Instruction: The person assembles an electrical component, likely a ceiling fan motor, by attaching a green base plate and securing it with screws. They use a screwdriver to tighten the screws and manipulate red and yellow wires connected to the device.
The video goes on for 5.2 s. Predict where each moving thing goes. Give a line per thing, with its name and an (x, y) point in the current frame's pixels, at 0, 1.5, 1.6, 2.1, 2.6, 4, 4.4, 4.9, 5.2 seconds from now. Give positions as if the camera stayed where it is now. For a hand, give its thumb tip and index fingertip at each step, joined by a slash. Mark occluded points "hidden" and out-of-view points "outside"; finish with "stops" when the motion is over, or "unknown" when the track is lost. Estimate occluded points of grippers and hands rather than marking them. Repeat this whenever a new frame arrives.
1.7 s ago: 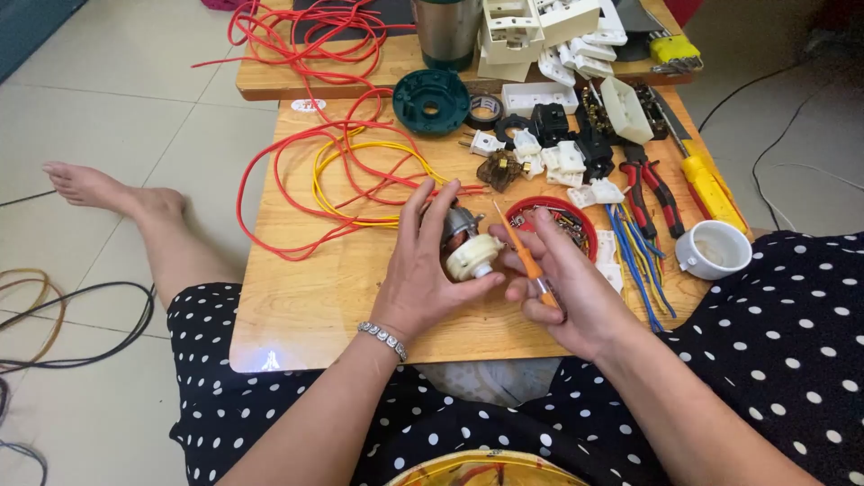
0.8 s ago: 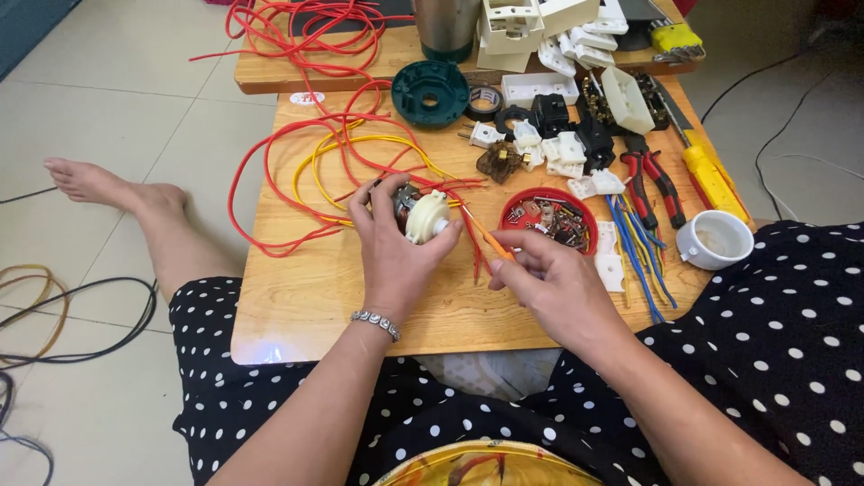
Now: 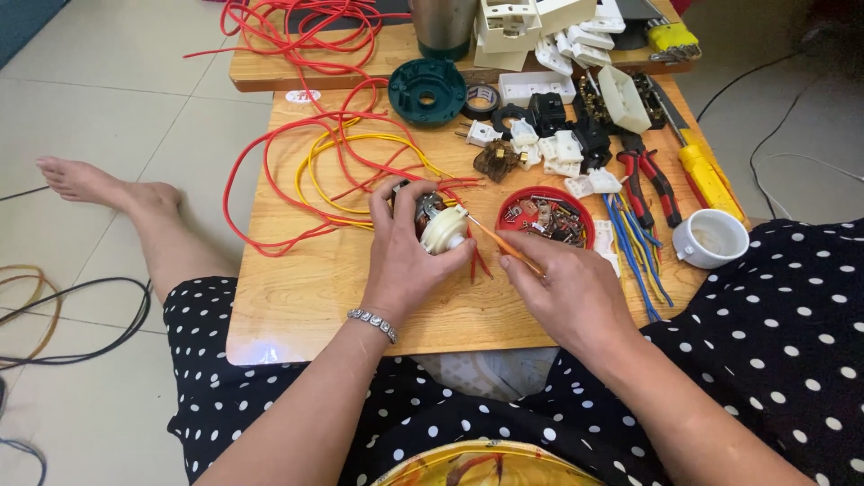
small electric motor with white gear housing: (437, 223) (447, 234) (445, 234) (449, 237) (434, 225) (428, 214) (456, 223) stops
orange screwdriver: (508, 248) (512, 273) (512, 274) (505, 262) (532, 268) hidden hidden hidden hidden
left hand: (476, 246)/(435, 184) (481, 261)/(451, 201) (478, 263)/(451, 204) (480, 263)/(457, 204) (473, 249)/(437, 195) (468, 228)/(426, 186) (490, 217)/(452, 197) (484, 224)/(452, 212) (486, 229)/(454, 216)
right hand: (510, 269)/(499, 238) (514, 256)/(500, 275) (512, 255)/(498, 275) (514, 260)/(504, 282) (523, 231)/(509, 254) (565, 219)/(562, 214) (538, 226)/(549, 223) (547, 206)/(548, 193) (516, 196)/(513, 173)

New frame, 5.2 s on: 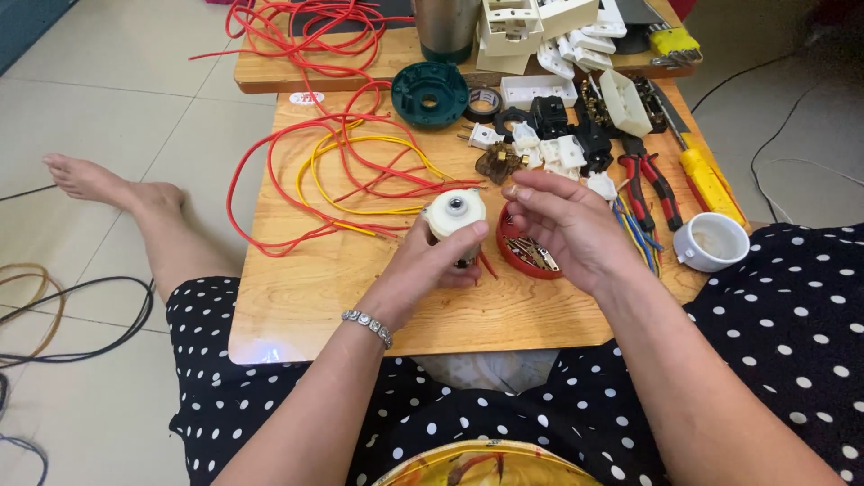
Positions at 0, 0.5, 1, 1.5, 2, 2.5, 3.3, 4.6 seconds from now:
small electric motor with white gear housing: (456, 221) (448, 219) (477, 235) (469, 221) (471, 224) (471, 224) (444, 202) (472, 212)
left hand: (488, 228)/(456, 215) (469, 220)/(451, 209) (491, 264)/(476, 208) (474, 237)/(465, 201) (477, 239)/(461, 197) (480, 241)/(463, 201) (461, 193)/(437, 181) (478, 233)/(448, 179)
right hand: (517, 195)/(515, 172) (505, 206)/(499, 187) (513, 200)/(514, 191) (508, 209)/(509, 195) (511, 205)/(507, 199) (508, 214)/(506, 204) (506, 202)/(505, 190) (489, 246)/(483, 161)

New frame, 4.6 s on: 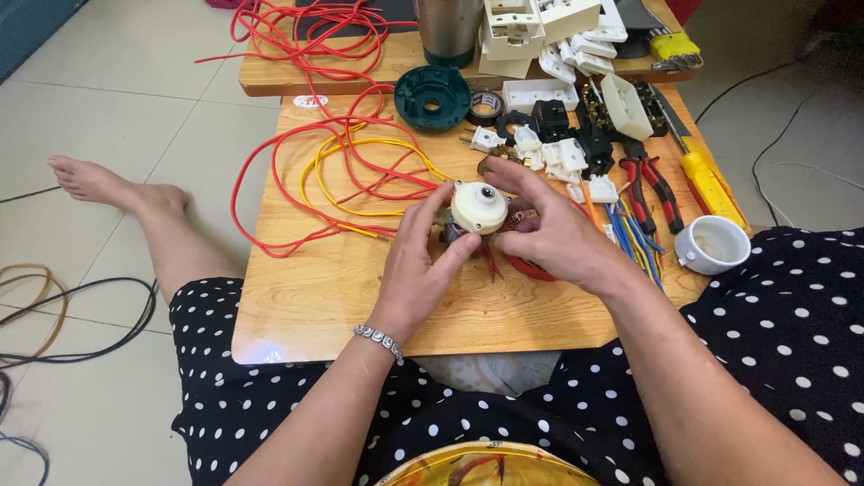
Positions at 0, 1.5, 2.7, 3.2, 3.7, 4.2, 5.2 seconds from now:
small electric motor with white gear housing: (475, 213) (461, 213) (462, 219) (451, 219) (477, 257) (477, 255) (398, 195)
round dark green base plate: (432, 100) (432, 100) (432, 100) (432, 100) (432, 100) (511, 93) (463, 243)
left hand: (481, 235)/(452, 180) (465, 234)/(431, 174) (467, 240)/(438, 178) (476, 244)/(432, 188) (510, 278)/(453, 229) (511, 278)/(452, 226) (403, 184)/(346, 162)
right hand: (492, 247)/(487, 164) (514, 212)/(521, 191) (502, 218)/(501, 213) (505, 178)/(505, 188) (491, 143)/(508, 117) (522, 118)/(531, 128) (495, 254)/(491, 241)

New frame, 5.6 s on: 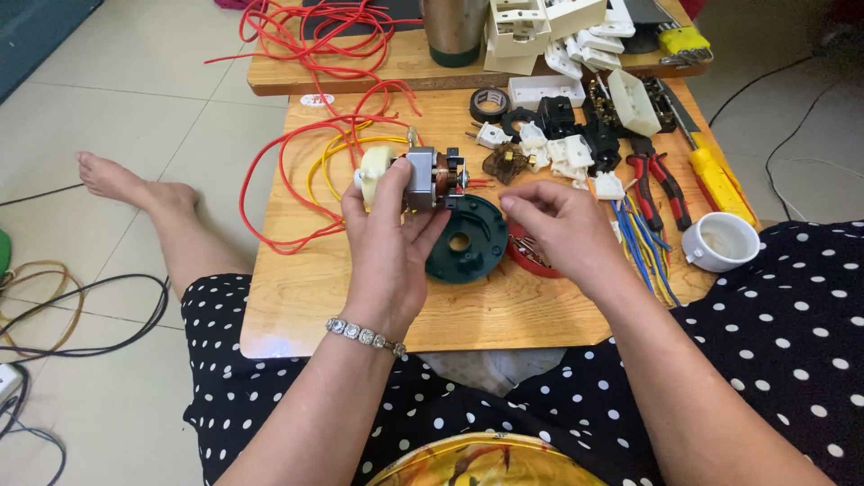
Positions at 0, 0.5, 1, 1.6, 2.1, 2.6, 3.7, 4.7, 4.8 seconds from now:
small electric motor with white gear housing: (412, 178) (415, 189) (396, 194) (408, 200) (482, 178) (530, 183) (481, 233) stops
round dark green base plate: (462, 240) (462, 240) (449, 247) (472, 258) stops
red dish of screws: (547, 234) (553, 215) (558, 205) stops
left hand: (403, 158)/(370, 166) (404, 164)/(381, 172) (382, 171)/(361, 180) (403, 177)/(378, 184) (496, 184)/(439, 160) (486, 286)/(428, 195) (510, 277)/(435, 245) (492, 268)/(442, 237) (492, 268)/(443, 235)
right hand: (505, 206)/(505, 199) (544, 267)/(541, 256) (494, 255)/(500, 264) (519, 209)/(517, 202) (508, 179)/(494, 178) (520, 179)/(538, 171) (466, 261)/(478, 201) stops

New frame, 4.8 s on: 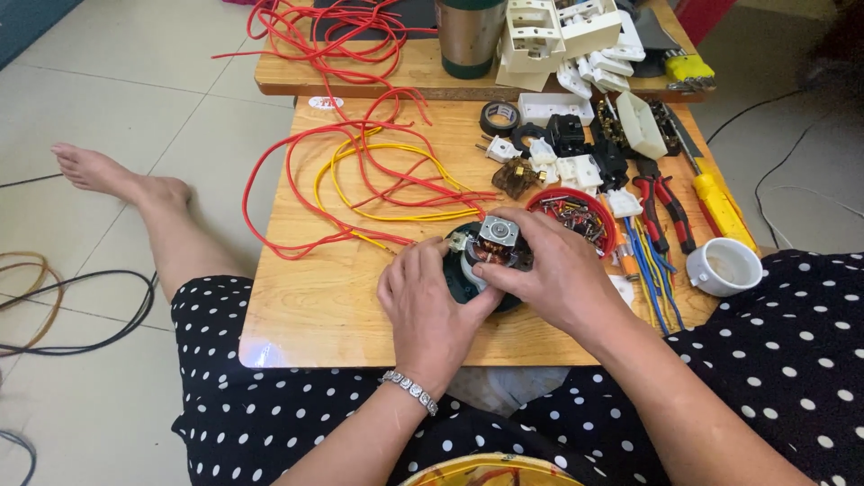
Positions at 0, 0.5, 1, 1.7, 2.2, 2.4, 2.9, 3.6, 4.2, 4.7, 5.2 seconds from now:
round dark green base plate: (478, 271) (485, 271) (490, 271) (487, 273) (489, 272) (487, 270) (490, 272) (491, 271) (504, 272) stops
left hand: (500, 284)/(452, 249) (500, 281)/(452, 245) (506, 281)/(455, 237) (510, 285)/(460, 234) (509, 286)/(461, 227) (507, 286)/(459, 217) (512, 286)/(465, 225) (513, 294)/(454, 226) (520, 288)/(491, 215) (523, 284)/(485, 212) (518, 293)/(495, 227)
right hand: (483, 277)/(495, 216) (488, 278)/(499, 215) (494, 269)/(514, 215) (484, 266)/(504, 213) (486, 269)/(498, 213) (483, 272)/(493, 216) (484, 273)/(491, 220) (485, 273)/(492, 219) (510, 255)/(532, 201) (538, 295)/(535, 260) (529, 300)/(529, 259)

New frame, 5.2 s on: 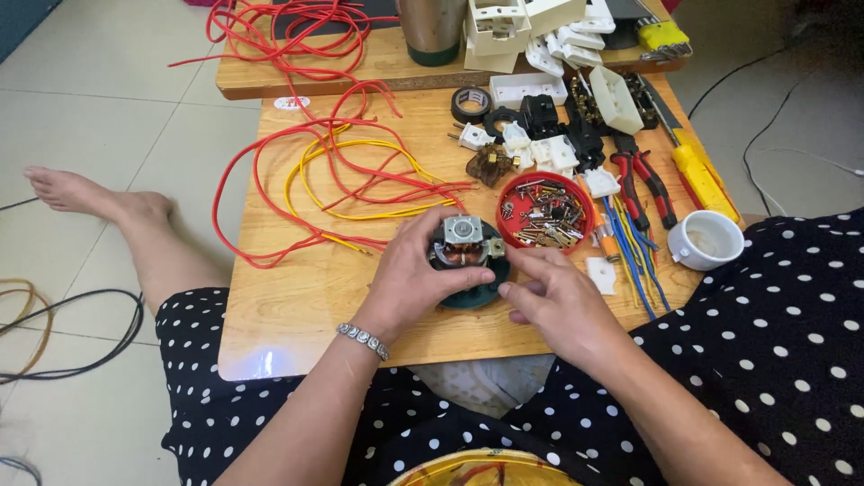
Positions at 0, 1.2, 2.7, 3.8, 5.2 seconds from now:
left hand: (491, 287)/(465, 222) (493, 284)/(462, 227) (492, 279)/(458, 235) (489, 286)/(460, 235) (425, 269)/(418, 239)
right hand: (504, 293)/(504, 251) (507, 290)/(490, 240) (491, 240)/(497, 256) (487, 249)/(493, 252) (492, 250)/(493, 244)

